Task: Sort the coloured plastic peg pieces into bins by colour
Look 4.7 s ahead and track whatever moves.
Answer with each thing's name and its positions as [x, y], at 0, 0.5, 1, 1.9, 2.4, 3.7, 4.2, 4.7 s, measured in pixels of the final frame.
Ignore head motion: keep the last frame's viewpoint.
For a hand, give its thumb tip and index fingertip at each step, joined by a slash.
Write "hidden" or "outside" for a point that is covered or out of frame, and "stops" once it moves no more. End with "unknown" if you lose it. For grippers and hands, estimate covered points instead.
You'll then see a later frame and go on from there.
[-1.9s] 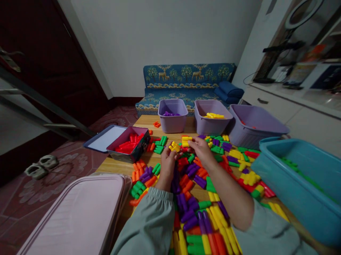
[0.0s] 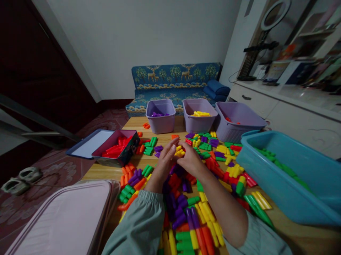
bunch of yellow peg pieces: [180, 152] [185, 152] [190, 137] [198, 112] hidden hidden hidden hidden
bunch of red peg pieces: hidden hidden hidden hidden [173, 153] [167, 159] [176, 158] [176, 158]
left hand: [176, 145]/[179, 138] [178, 151]/[178, 144] [179, 154]/[178, 146] [187, 155]/[182, 148] [173, 160]/[173, 154] [167, 148]/[170, 146] [180, 158]/[178, 153] [179, 157]/[178, 153]
right hand: [173, 157]/[174, 147] [182, 147]/[184, 147] unknown

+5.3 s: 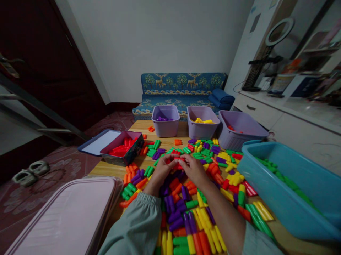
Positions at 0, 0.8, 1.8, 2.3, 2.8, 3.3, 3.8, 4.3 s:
bunch of red peg pieces: [177, 161] [178, 160] [170, 158] [170, 158] [169, 157] stops
left hand: [181, 160]/[179, 157] [180, 160]/[179, 156] [161, 147]/[171, 148] [163, 148]/[170, 149] [165, 149]/[168, 149] [175, 164]/[178, 155] [168, 158]/[170, 152] [169, 153]/[167, 149]
right hand: [180, 161]/[178, 159] [179, 161]/[178, 159] [197, 163]/[194, 155] [200, 166]/[199, 155] [182, 166]/[177, 153] [181, 166]/[176, 154] [177, 153]/[171, 148] [181, 153]/[176, 153]

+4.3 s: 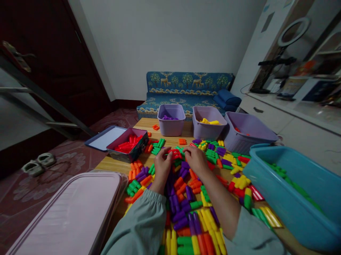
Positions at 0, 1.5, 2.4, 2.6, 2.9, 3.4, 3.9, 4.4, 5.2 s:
bunch of red peg pieces: [176, 154] [175, 155] [164, 150] [140, 138] [131, 142] hidden hidden hidden hidden
left hand: [174, 152]/[172, 148] [174, 150]/[174, 147] [162, 144]/[161, 143] [139, 136]/[136, 135] [128, 139]/[123, 140] unknown
right hand: [187, 152]/[182, 152] [179, 155]/[177, 149] [184, 154]/[182, 155] [184, 155]/[182, 155] [183, 156]/[181, 155] [183, 156]/[181, 155] [183, 156]/[181, 155] [183, 160]/[184, 151] [187, 162]/[182, 157]

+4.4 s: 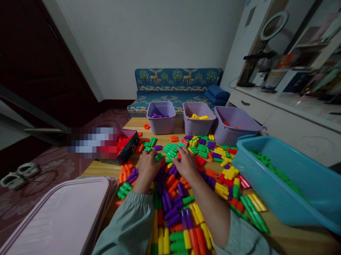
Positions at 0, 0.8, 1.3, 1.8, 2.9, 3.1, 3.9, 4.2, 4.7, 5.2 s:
bunch of green peg pieces: [170, 151] [171, 151] [170, 153] [171, 155] [171, 158] [171, 158] [175, 149] [173, 150] [173, 153] [191, 139]
left hand: [162, 159]/[159, 153] [166, 161]/[174, 154] [169, 163]/[169, 150] [169, 164]/[173, 157] [168, 164]/[170, 154] [168, 162]/[172, 152] [167, 150]/[164, 146] [168, 151]/[166, 146] [169, 153]/[168, 146] [168, 154]/[171, 151]
right hand: [174, 158]/[175, 148] [178, 158]/[173, 154] [178, 158]/[175, 153] [179, 158]/[175, 150] [175, 163]/[172, 153] [175, 163]/[173, 154] [180, 146]/[179, 143] [171, 155]/[172, 153] [170, 158]/[172, 155] [190, 137]/[190, 141]

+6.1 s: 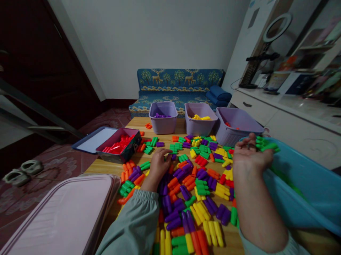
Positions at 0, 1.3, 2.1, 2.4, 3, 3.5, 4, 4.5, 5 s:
bunch of green peg pieces: hidden [179, 159] [180, 158] [187, 146] [178, 148] [193, 141] [175, 151] [203, 149] [186, 152]
purple peg piece: hidden hidden hidden [182, 153] [174, 154] [167, 154] hidden hidden hidden
left hand: [170, 155]/[173, 153] [171, 161]/[177, 156] [173, 161]/[177, 156] [175, 154]/[177, 153] [180, 156]/[178, 155] [172, 154]/[173, 154] [178, 153]/[177, 148] [157, 156]/[154, 156] [167, 158]/[166, 154]
right hand: [272, 149]/[257, 140] [183, 159]/[182, 158] [182, 158]/[183, 158] [185, 147]/[186, 148] [178, 150]/[178, 150] [189, 143]/[190, 145] [177, 155]/[174, 147] [203, 153]/[203, 145] [187, 159]/[184, 149]

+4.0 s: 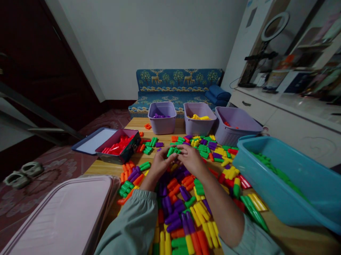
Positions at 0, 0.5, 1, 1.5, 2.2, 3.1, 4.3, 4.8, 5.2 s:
bunch of green peg pieces: [174, 151] [202, 149] [185, 152] [185, 157] [179, 150] [175, 154] [199, 138] [273, 140] [270, 145]
left hand: [177, 153]/[176, 148] [156, 156]/[153, 157] [167, 158]/[165, 154] [173, 158]/[175, 154] [180, 159]/[179, 150] [158, 141]/[171, 139] [171, 149]/[173, 146] stops
right hand: [175, 155]/[173, 147] [202, 152]/[202, 144] [187, 159]/[184, 149] [186, 161]/[182, 153] [177, 151]/[181, 148] [173, 156]/[177, 150] [196, 135]/[198, 142] [271, 140]/[267, 138] [275, 147]/[268, 142]

